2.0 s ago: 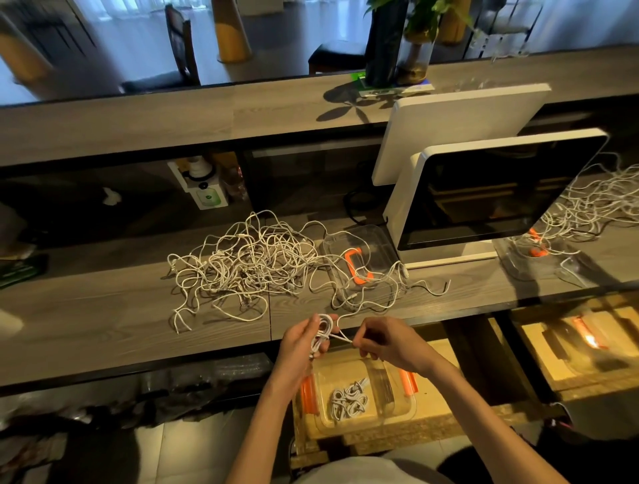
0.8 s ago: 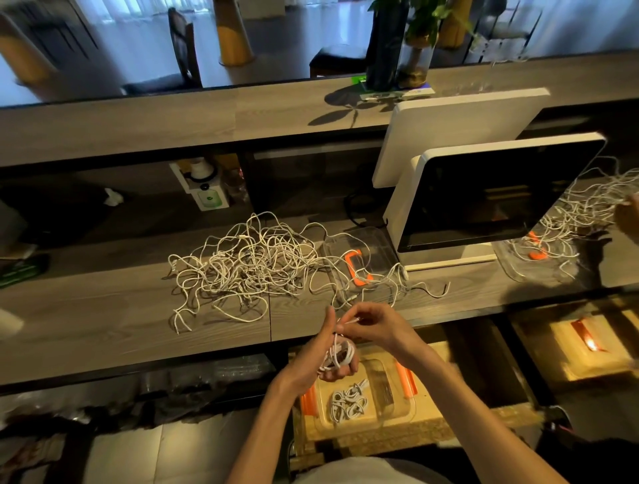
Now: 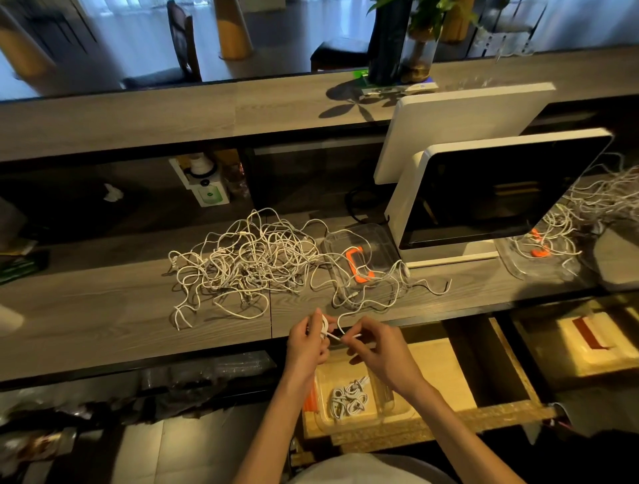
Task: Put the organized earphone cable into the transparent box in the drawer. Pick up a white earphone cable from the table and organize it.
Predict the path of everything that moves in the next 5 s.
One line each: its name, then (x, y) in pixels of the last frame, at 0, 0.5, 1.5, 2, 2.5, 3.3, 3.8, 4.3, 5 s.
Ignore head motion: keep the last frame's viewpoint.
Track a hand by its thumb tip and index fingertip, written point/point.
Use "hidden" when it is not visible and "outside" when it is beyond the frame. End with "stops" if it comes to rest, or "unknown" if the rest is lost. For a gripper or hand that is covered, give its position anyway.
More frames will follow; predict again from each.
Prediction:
coiled white earphone cable: (323, 328) (327, 332) (326, 332) (325, 338) (327, 336) (332, 338) (333, 350) (344, 376) (341, 386)
left hand: (319, 312)/(334, 323) (325, 310)/(336, 321) (310, 305)/(342, 333) (310, 309)/(329, 339) (316, 306)/(337, 336) (322, 311)/(340, 340) (324, 320)/(346, 341) (336, 365)/(337, 372) (323, 360)/(330, 369)
right hand: (344, 338)/(346, 341) (340, 326)/(345, 316) (327, 336)/(324, 330) (328, 347)/(326, 347) (332, 342)/(327, 337) (335, 350)/(328, 346) (344, 337)/(345, 325) (358, 369)/(358, 368) (371, 334)/(370, 334)

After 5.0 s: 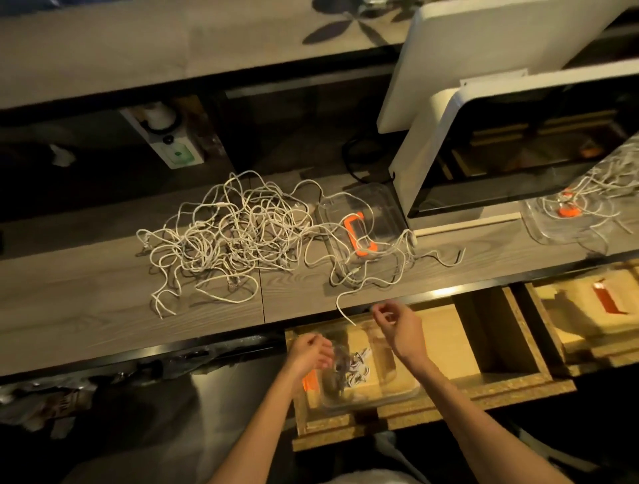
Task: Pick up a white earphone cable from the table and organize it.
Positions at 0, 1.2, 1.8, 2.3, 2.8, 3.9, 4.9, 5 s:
white earphone cable: (417, 257) (345, 48) (357, 85) (317, 41) (339, 74) (311, 94) (340, 108) (342, 110)
tangled pile of white cables: (232, 234) (232, 234) (236, 218) (217, 191) (252, 214) (241, 197) (256, 211) (255, 212)
left hand: (321, 338)/(329, 348) (334, 145)/(341, 123) (250, 141)/(263, 149) outside (279, 146)/(284, 158) (283, 81)/(288, 87) (278, 128)/(298, 117) (271, 128)/(298, 107)
right hand: (373, 312)/(372, 313) (375, 26)/(374, 14) (424, 2)/outside (339, 29)/outside (363, 54)/(354, 41) (321, 99)/(321, 26) (345, 81)/(332, 84) (347, 81)/(333, 84)

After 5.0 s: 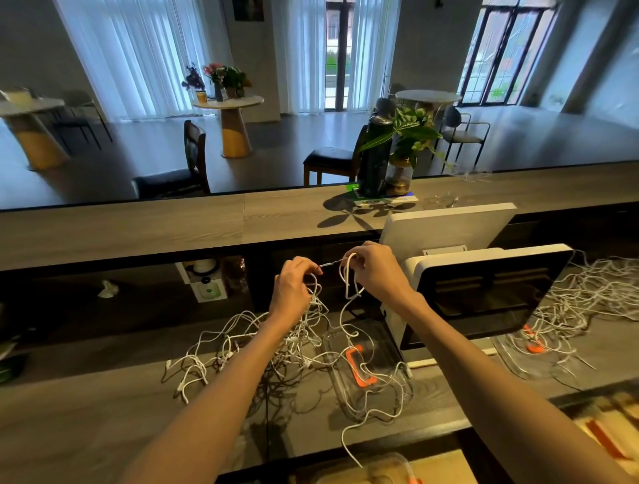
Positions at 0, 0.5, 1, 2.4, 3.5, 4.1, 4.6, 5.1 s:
white earphone cable: (347, 273) (351, 261) (357, 253) (439, 386) (377, 444) (383, 445) (355, 470) (351, 483)
tangled pile of white cables: (280, 344) (281, 356) (271, 364) stops
left hand: (299, 283)/(319, 271) (300, 319)/(304, 303) (338, 339)/(334, 320) (420, 437)/(412, 435) (364, 444)/(367, 448) (328, 459)/(330, 474) (303, 431)/(319, 437) (288, 427)/(307, 425)
right hand: (351, 259)/(343, 260) (360, 234)/(357, 234) (372, 211)/(369, 211) (444, 360)/(437, 361) (381, 472)/(382, 419) (421, 440)/(416, 428) (375, 476)/(363, 476) outside/(359, 479)

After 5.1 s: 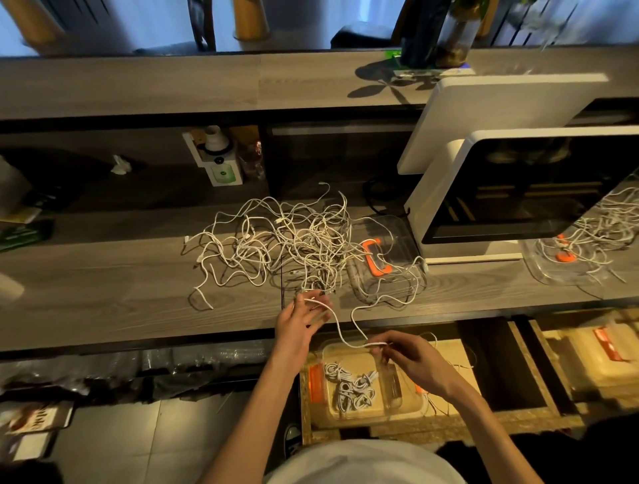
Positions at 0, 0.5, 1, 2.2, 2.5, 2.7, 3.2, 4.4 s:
white earphone cable: (359, 345) (337, 356) (339, 339) (340, 310) (330, 321) (330, 337) (347, 328) (324, 338)
left hand: (302, 295)/(321, 297) (302, 293)/(328, 297) (330, 307)/(350, 317) (322, 298)/(343, 301) (306, 294)/(327, 297) (312, 294)/(332, 302) (351, 308)/(371, 327) (306, 294)/(323, 306)
right hand: (384, 349)/(368, 343) (349, 355)/(343, 352) (353, 334)/(344, 333) (379, 322)/(377, 320) (367, 346)/(365, 341) (355, 361)/(348, 355) (362, 319)/(360, 315) (359, 371)/(354, 366)

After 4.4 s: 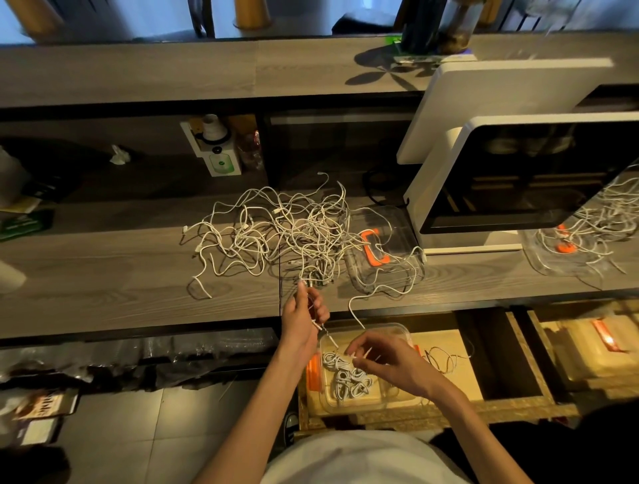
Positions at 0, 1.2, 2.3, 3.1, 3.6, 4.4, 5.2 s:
white earphone cable: (319, 325) (323, 303) (340, 324) (307, 303) (315, 312) (326, 317) (305, 312)
left hand: (302, 282)/(319, 295) (322, 287)/(341, 288) (345, 289)/(367, 314) (295, 282)/(318, 283) (318, 288)/(332, 302) (333, 297)/(352, 308) (295, 287)/(312, 291)
right hand: (354, 359)/(349, 353) (388, 315)/(386, 314) (349, 306)/(349, 299) (372, 335)/(365, 330) (343, 334)/(335, 320) (368, 302)/(365, 297) (346, 367)/(339, 365)

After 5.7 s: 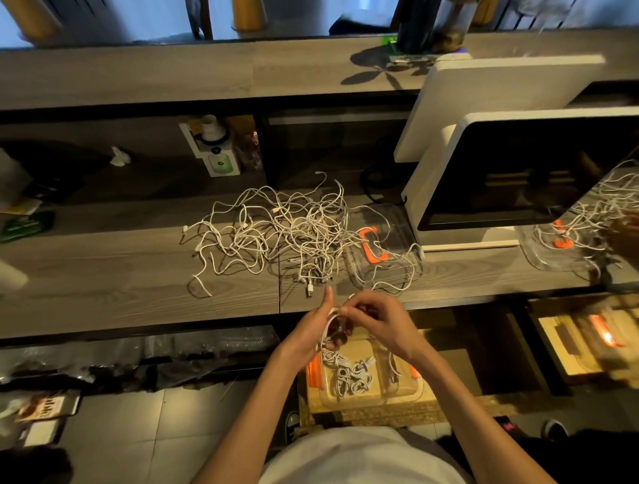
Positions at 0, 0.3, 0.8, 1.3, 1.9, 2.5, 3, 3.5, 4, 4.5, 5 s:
white earphone cable: (329, 327) (344, 337) (306, 298) (306, 303) (338, 323) (307, 299) (304, 305) (333, 312) (336, 320) (324, 316) (324, 317)
left hand: (333, 285)/(357, 321) (366, 313)/(374, 344) (295, 273)/(319, 275) (298, 275)/(315, 283) (355, 295)/(366, 322) (300, 276)/(319, 275) (301, 279)/(315, 286) (326, 276)/(352, 303) (336, 294)/(361, 323) (310, 309)/(319, 305) (324, 289)/(347, 303)
right hand: (341, 311)/(339, 314) (353, 303)/(351, 302) (379, 303)/(373, 313) (345, 338)/(341, 339) (345, 293)/(340, 290) (368, 308)/(363, 320) (350, 335)/(347, 342) (338, 286)/(336, 291) (350, 298)/(349, 300) (351, 319)/(354, 322) (353, 324)/(360, 332)

